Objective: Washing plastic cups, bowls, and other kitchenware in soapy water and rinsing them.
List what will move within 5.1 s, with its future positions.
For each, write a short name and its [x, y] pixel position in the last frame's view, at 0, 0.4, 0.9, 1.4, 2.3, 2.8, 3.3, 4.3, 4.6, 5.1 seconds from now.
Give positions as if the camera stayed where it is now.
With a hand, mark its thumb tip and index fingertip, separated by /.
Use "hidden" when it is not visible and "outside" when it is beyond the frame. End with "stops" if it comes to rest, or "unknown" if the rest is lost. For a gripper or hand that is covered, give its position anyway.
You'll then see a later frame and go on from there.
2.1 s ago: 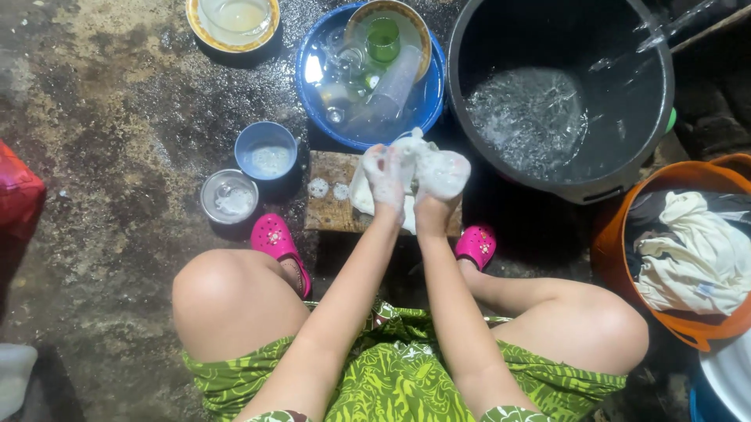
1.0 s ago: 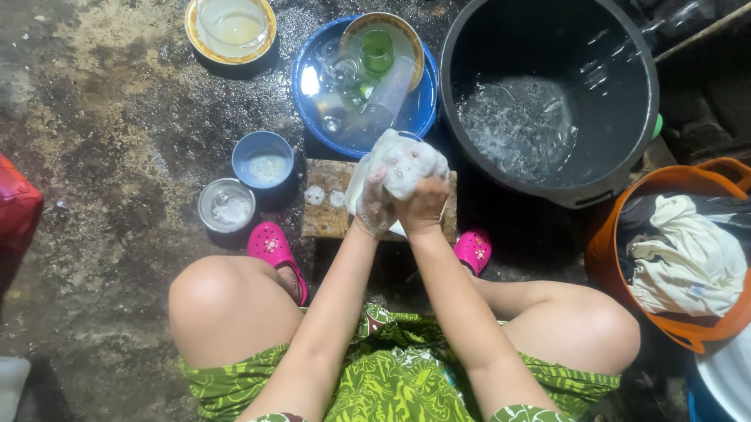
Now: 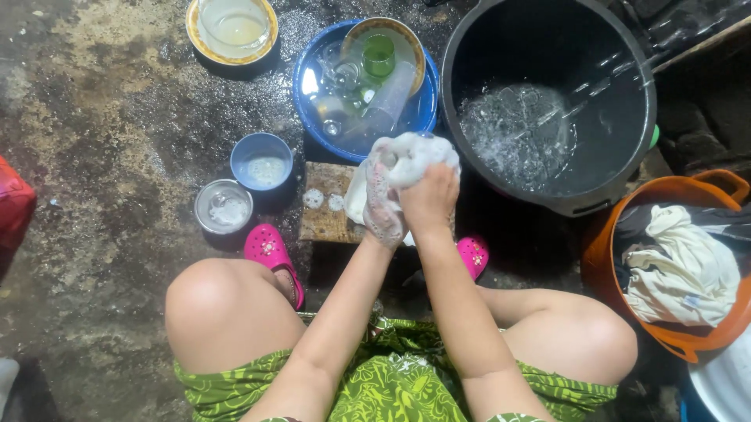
soapy green dishcloth: [418, 157] [425, 157] [412, 199] [387, 205] [384, 204] [386, 194] [419, 179] [415, 177] [402, 176] [410, 190]
small clear bottle part: [393, 164] [409, 167] [351, 183] [263, 170] [292, 144] stops
clear baby bottle nipple: [332, 127] [332, 127] [332, 127] [332, 127] [346, 101] [360, 115] [376, 151] [419, 169] [408, 172] [413, 179]
left hand: [371, 157]/[393, 145] [396, 173]/[402, 152] [344, 167]/[348, 160] [276, 168]/[263, 180] [336, 119]/[336, 126] [334, 128]/[350, 130] [356, 151]/[365, 138] [404, 159]/[422, 153] [403, 160]/[418, 153] [408, 167]/[414, 155]
right hand: [394, 172]/[410, 160] [401, 167]/[411, 149] [417, 174]/[416, 174] [378, 210]/[386, 192] [372, 219]/[378, 199] [382, 197]/[381, 188] [434, 150]/[413, 152] [419, 158]/[418, 152] [402, 170]/[411, 155] [407, 189]/[415, 168]

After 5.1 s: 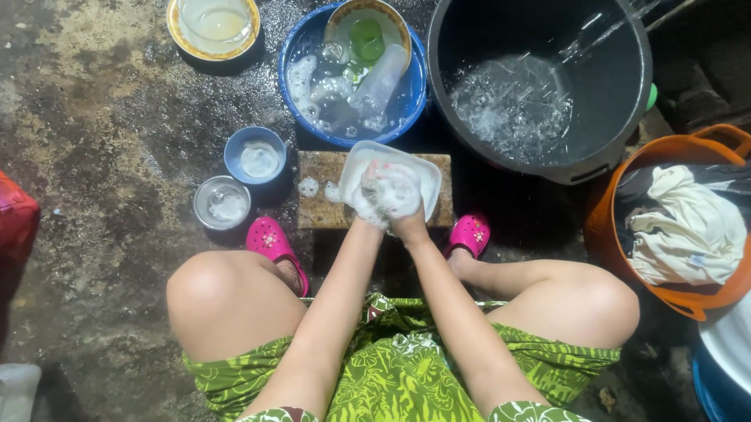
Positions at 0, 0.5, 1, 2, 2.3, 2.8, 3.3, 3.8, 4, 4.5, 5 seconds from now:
soapy green dishcloth: [385, 193] [397, 193] [414, 184] [423, 155] [411, 168] [426, 154] [399, 186] [408, 199] [410, 200] [413, 179] [396, 190]
clear baby bottle nipple: [378, 188] [388, 181] [401, 167] [407, 162] [391, 171] [410, 169] [369, 168] [395, 178] [388, 188] [381, 175] [383, 182]
left hand: [387, 166]/[393, 153] [386, 159]/[397, 152] [404, 152]/[412, 139] [420, 172]/[408, 141] [398, 173]/[406, 173] [419, 178]/[420, 172] [388, 173]/[380, 162] [408, 192]/[404, 174] [398, 205]/[392, 182] [394, 184]/[382, 164] [389, 196]/[387, 166]
right hand: [381, 194]/[389, 170] [405, 160]/[414, 144] [414, 160]/[408, 152] [432, 136]/[428, 139] [401, 160]/[403, 148] [440, 134]/[436, 135] [419, 174]/[419, 170] [419, 163]/[424, 156] [428, 154]/[431, 148] [410, 158]/[416, 150] [401, 182]/[397, 170]

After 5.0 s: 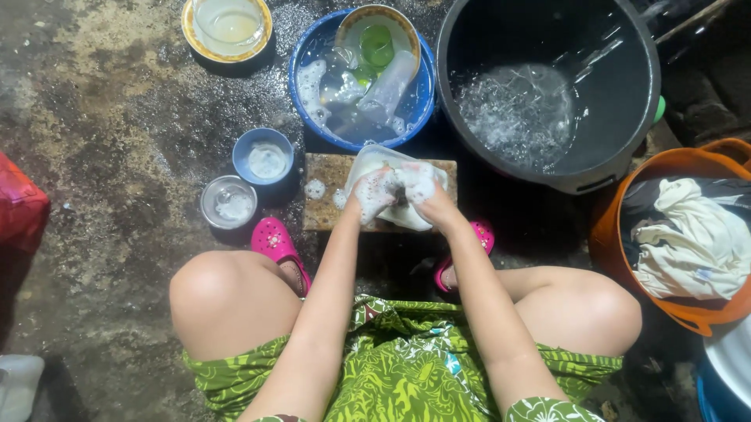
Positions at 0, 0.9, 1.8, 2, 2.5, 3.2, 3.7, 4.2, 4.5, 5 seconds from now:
soapy green dishcloth: [401, 191] [398, 188] [399, 181] [399, 179] [397, 183] [403, 183] [407, 182] [424, 199] [401, 179] [416, 192]
clear baby bottle nipple: [388, 184] [385, 183] [390, 179] [388, 179] [384, 178] [390, 180] [395, 173] [403, 172] [391, 170] [400, 179]
left hand: [394, 198]/[393, 168] [401, 193]/[398, 175] [406, 199]/[409, 186] [402, 197]/[408, 185] [396, 179]/[390, 165] [405, 189]/[403, 177] [405, 175]/[402, 162] [418, 188]/[414, 172] [397, 172]/[401, 175] [411, 189]/[409, 182]
right hand: [406, 183]/[403, 172] [398, 188]/[387, 184] [414, 185]/[407, 173] [426, 185]/[406, 172] [386, 186]/[379, 172] [399, 200]/[393, 185] [407, 183]/[393, 167] [407, 154]/[403, 142] [384, 161]/[385, 153] [396, 167]/[392, 167]

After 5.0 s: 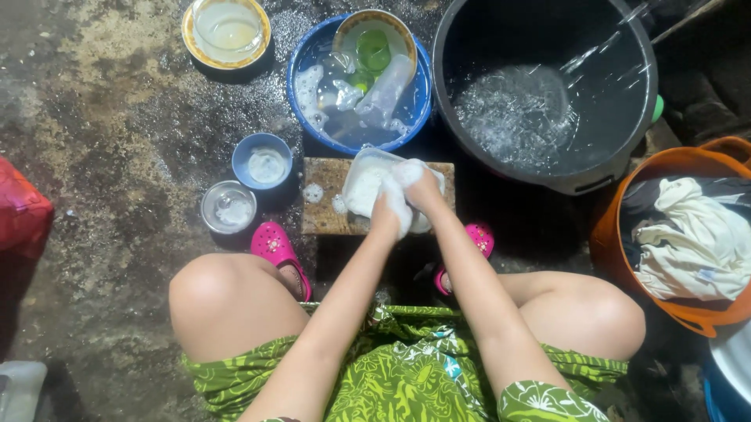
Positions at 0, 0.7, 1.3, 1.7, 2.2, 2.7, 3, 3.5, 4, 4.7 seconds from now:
soapy green dishcloth: [413, 197] [419, 169] [413, 158] [388, 173] [388, 186] [378, 200] [376, 207] [368, 206] stops
clear baby bottle nipple: [398, 184] [408, 173] [406, 162] [383, 174] [377, 185] [314, 182] [250, 175] [240, 180] stops
tall clear plastic tumbler: hidden hidden hidden hidden hidden hidden hidden hidden [348, 131] [353, 92]
left hand: [409, 194]/[407, 187] [400, 172]/[411, 171] [407, 171]/[414, 175] [388, 173]/[395, 165] [387, 159]/[387, 156] [301, 166]/[310, 171] [237, 172]/[246, 166] [314, 131]/[318, 130] [320, 125]/[324, 125] [318, 103]/[325, 116]
right hand: [393, 172]/[390, 172] [434, 142]/[425, 145] [417, 131]/[411, 132] [382, 176]/[394, 159] [385, 194]/[393, 170] [378, 208]/[380, 193] [369, 219]/[371, 199] [355, 221]/[364, 202] [347, 223]/[359, 202] [355, 223]/[363, 200]

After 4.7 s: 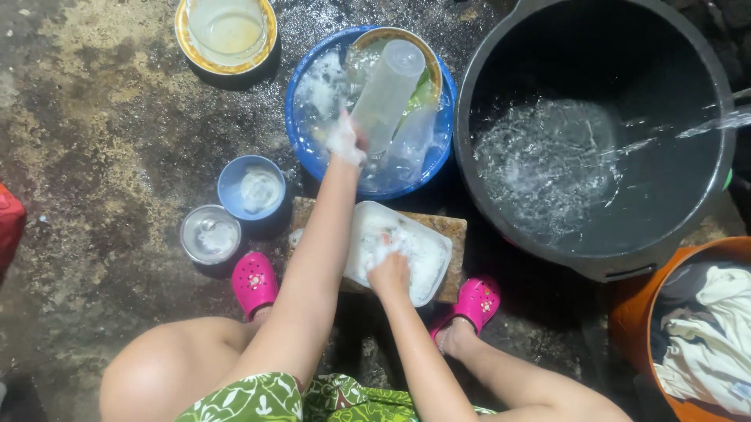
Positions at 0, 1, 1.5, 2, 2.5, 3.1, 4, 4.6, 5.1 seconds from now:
soapy green dishcloth: [386, 243] [354, 280] [353, 249] [353, 258] [421, 267] [353, 269] [372, 260] [375, 290] [416, 259]
tall clear plastic tumbler: [386, 96] [386, 206] [371, 251] [370, 259] [360, 269] [313, 221] [365, 251] [379, 253] [395, 281]
left hand: [344, 106]/[350, 121] [334, 240]/[352, 231] [337, 250]/[349, 241] [319, 248]/[338, 251] [291, 247]/[313, 254] [286, 221]/[271, 196] [340, 260]/[335, 208] [375, 230]/[341, 189] [397, 273]/[388, 211]
right hand: [370, 258]/[383, 231] [330, 278]/[352, 250] [343, 249]/[362, 221] [339, 260]/[357, 230] [422, 224]/[411, 227] [360, 258]/[373, 231] [350, 255]/[392, 226] [373, 254]/[413, 234] [401, 218]/[418, 196]

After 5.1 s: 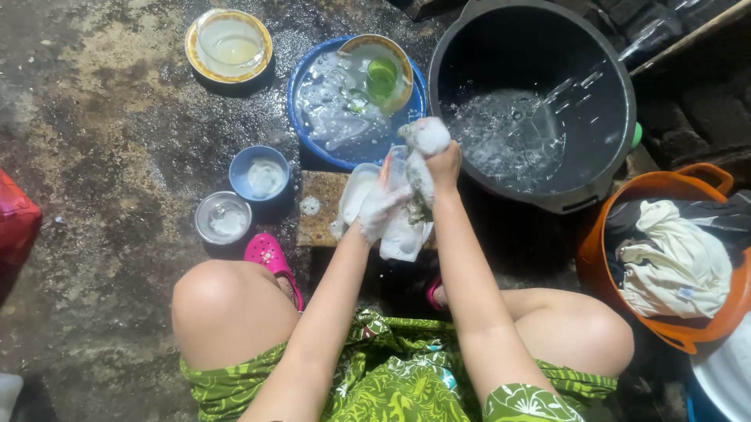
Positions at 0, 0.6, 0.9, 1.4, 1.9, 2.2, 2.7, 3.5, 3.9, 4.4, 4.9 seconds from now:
soapy green dishcloth: [420, 176] [389, 161] [399, 194] [413, 192] [448, 156] [415, 140] [400, 177] [419, 158] [429, 143] [401, 178] [409, 185]
tall clear plastic tumbler: [405, 202] [385, 176] [364, 163] [380, 160] [416, 171] [407, 177] [392, 162] [408, 157] [418, 187] [388, 167] [377, 167]
left hand: [408, 187]/[393, 154] [377, 176]/[394, 162] [366, 173]/[382, 154] [386, 177]/[387, 152] [397, 186]/[428, 179] [421, 192]/[398, 149] [365, 157]/[388, 149] [389, 173]/[408, 175] [416, 189]/[415, 167] [392, 178]/[406, 163] [369, 171]/[392, 156]
right hand: [407, 142]/[416, 129] [376, 176]/[394, 144] [388, 191]/[401, 172] [401, 161]/[400, 151] [435, 135]/[448, 111] [424, 122]/[439, 111] [385, 178]/[408, 154] [406, 149]/[445, 114] [429, 121]/[430, 112] [383, 188]/[396, 165] [397, 165]/[404, 140]

